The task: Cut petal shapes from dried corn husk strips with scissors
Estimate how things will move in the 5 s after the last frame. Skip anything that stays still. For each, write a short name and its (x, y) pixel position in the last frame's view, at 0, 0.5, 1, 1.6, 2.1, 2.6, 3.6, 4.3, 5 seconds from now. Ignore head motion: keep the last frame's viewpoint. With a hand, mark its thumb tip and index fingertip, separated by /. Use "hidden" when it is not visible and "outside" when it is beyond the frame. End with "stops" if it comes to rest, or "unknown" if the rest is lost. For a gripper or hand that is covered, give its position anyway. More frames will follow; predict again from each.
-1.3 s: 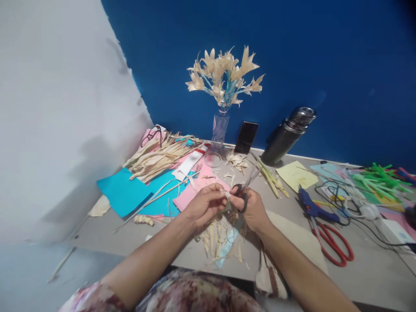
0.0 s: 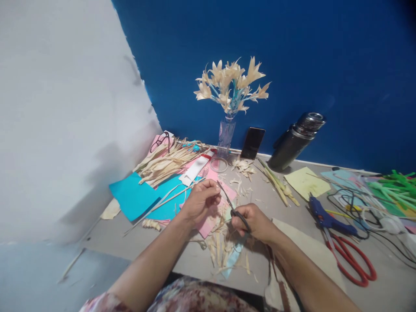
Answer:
black-handled scissors: (233, 210) (233, 207) (232, 210) (253, 194) (252, 199) (255, 196) (231, 206) (231, 206) (254, 194)
small corn husk petal: (218, 185) (223, 188) (220, 185) (233, 200) (235, 214) (239, 210) (224, 188) (224, 188) (234, 203)
left hand: (222, 190)/(216, 191) (227, 194)/(221, 192) (224, 192)/(218, 191) (233, 200)/(226, 199) (234, 209)/(234, 211) (240, 216)/(235, 212) (228, 193)/(221, 194) (227, 193)/(221, 195) (234, 207)/(229, 206)
right hand: (229, 219)/(241, 232) (230, 217)/(235, 223) (228, 222)/(237, 231) (237, 204)/(240, 199) (239, 215)/(241, 209) (241, 206)/(242, 203) (229, 216)/(232, 229) (227, 215)/(234, 229) (239, 204)/(241, 200)

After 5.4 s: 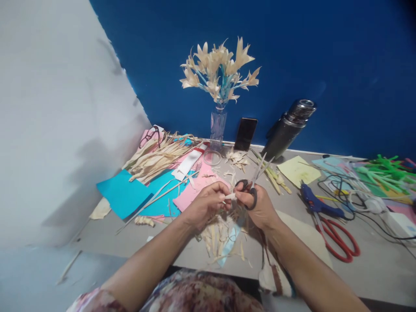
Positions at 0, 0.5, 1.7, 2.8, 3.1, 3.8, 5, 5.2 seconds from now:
black-handled scissors: (251, 185) (257, 181) (250, 187) (256, 188) (248, 189) (277, 165) (237, 187) (235, 189)
small corn husk petal: (230, 197) (236, 195) (229, 200) (232, 200) (225, 193) (237, 161) hidden hidden
left hand: (229, 199)/(228, 197) (231, 206)/(229, 201) (232, 202)/(228, 205) (225, 199)/(225, 203) (234, 199)/(228, 197) (238, 161)/(232, 158) (192, 182)/(195, 181) (194, 180)/(196, 180)
right hand: (235, 194)/(237, 192) (242, 194)/(242, 190) (232, 204)/(235, 196) (239, 202)/(241, 195) (228, 198)/(233, 195) (260, 169)/(261, 173) (242, 193)/(245, 195) (239, 194)/(242, 196)

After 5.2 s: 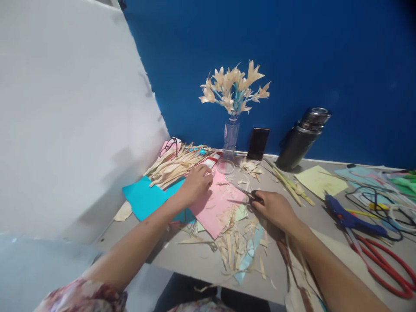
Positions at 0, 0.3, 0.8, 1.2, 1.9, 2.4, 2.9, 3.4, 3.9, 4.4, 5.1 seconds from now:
black-handled scissors: (250, 196) (251, 193) (258, 187) (263, 182) (258, 186) (258, 190) (257, 191) (257, 193) (258, 191) (258, 193) (258, 190)
short pale corn husk strip: hidden hidden (247, 198) (243, 197) (245, 197) (247, 206) (245, 205) (245, 207) (244, 205) (242, 209) (241, 204)
left hand: (209, 185)/(210, 186) (210, 187)/(211, 190) (250, 204)/(244, 204) (236, 197)/(238, 197) (245, 200)/(239, 202) (247, 205)/(243, 209) (247, 206)/(243, 209) (249, 209)/(243, 211) (246, 206)/(243, 209) (242, 211)/(242, 212) (242, 208)/(242, 208)
right hand: (255, 201)/(257, 204) (256, 201)/(259, 205) (248, 200)/(250, 193) (252, 193)/(254, 190) (252, 193)/(249, 195) (250, 203)/(250, 200) (247, 205)/(249, 201) (246, 207)/(248, 201) (249, 202)/(248, 199) (247, 208)/(248, 203) (247, 203)/(249, 199)

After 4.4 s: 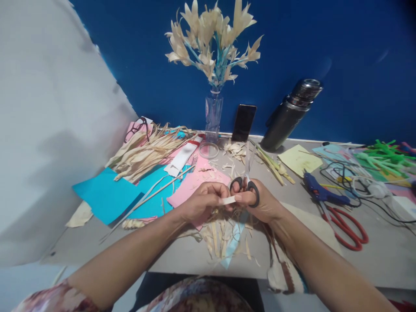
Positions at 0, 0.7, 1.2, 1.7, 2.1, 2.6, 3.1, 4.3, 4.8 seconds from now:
black-handled scissors: (245, 181) (245, 177) (237, 181) (228, 190) (229, 193) (254, 167) (254, 169) (250, 173) (258, 169)
short pale corn husk strip: (228, 200) (227, 195) (217, 166) (214, 169) (213, 171) hidden hidden (235, 190) (236, 176)
left hand: (228, 204)/(228, 204) (228, 200)/(227, 199) (214, 172)/(212, 176) (214, 172)/(213, 177) (213, 174)/(211, 178) (218, 184)/(220, 185) (223, 183)/(224, 184) (235, 190)/(230, 191) (234, 182)/(232, 180)
right hand: (233, 199)/(235, 193) (234, 194)/(235, 188) (234, 189)/(230, 193) (220, 209)/(232, 209) (221, 207)/(237, 210) (245, 171)/(252, 184) (244, 174)/(251, 184) (240, 190)/(241, 185) (241, 178)/(245, 175)

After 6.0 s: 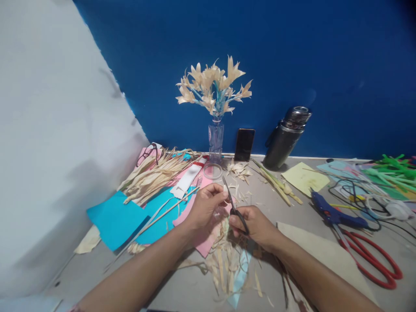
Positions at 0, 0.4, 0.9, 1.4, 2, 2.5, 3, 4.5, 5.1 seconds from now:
black-handled scissors: (233, 209) (233, 208) (234, 208) (236, 213) (238, 215) (238, 216) (242, 204) (239, 201) (233, 209)
short pale corn husk strip: (225, 190) (225, 189) (225, 191) (218, 188) (216, 189) (216, 188) (222, 198) (228, 188) (225, 188)
left hand: (229, 193)/(223, 196) (230, 194)/(223, 196) (229, 195)/(223, 197) (221, 197)/(216, 199) (221, 197)/(215, 198) (219, 197)/(216, 194) (222, 200)/(218, 200) (231, 195)/(225, 197) (227, 193)/(223, 194)
right hand: (228, 218)/(237, 231) (233, 216)/(234, 232) (230, 214)/(240, 232) (236, 224)/(244, 237) (238, 228)/(249, 239) (238, 229)/(250, 240) (235, 215)/(242, 224) (234, 206)/(235, 221) (228, 216)/(237, 234)

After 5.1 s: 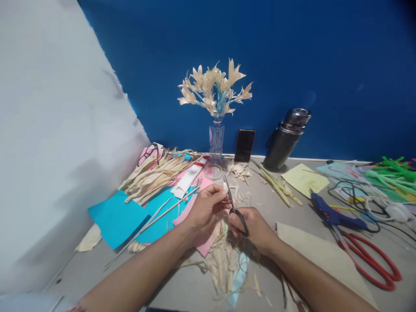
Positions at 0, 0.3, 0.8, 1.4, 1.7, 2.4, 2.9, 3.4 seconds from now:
black-handled scissors: (233, 209) (234, 209) (234, 209) (240, 208) (241, 218) stops
left hand: (227, 193)/(223, 194) (228, 194)/(223, 195) (227, 194)/(221, 196) (224, 195)/(220, 195) (223, 201)/(221, 201) (221, 199)/(220, 197) (220, 194)/(217, 193) (221, 192)/(215, 192)
right hand: (228, 215)/(236, 234) (227, 217)/(237, 234) (228, 217)/(239, 235) (239, 218)/(246, 232) (243, 232)/(250, 241) (241, 232)/(253, 242) (239, 233)/(255, 242) (239, 230)/(256, 241)

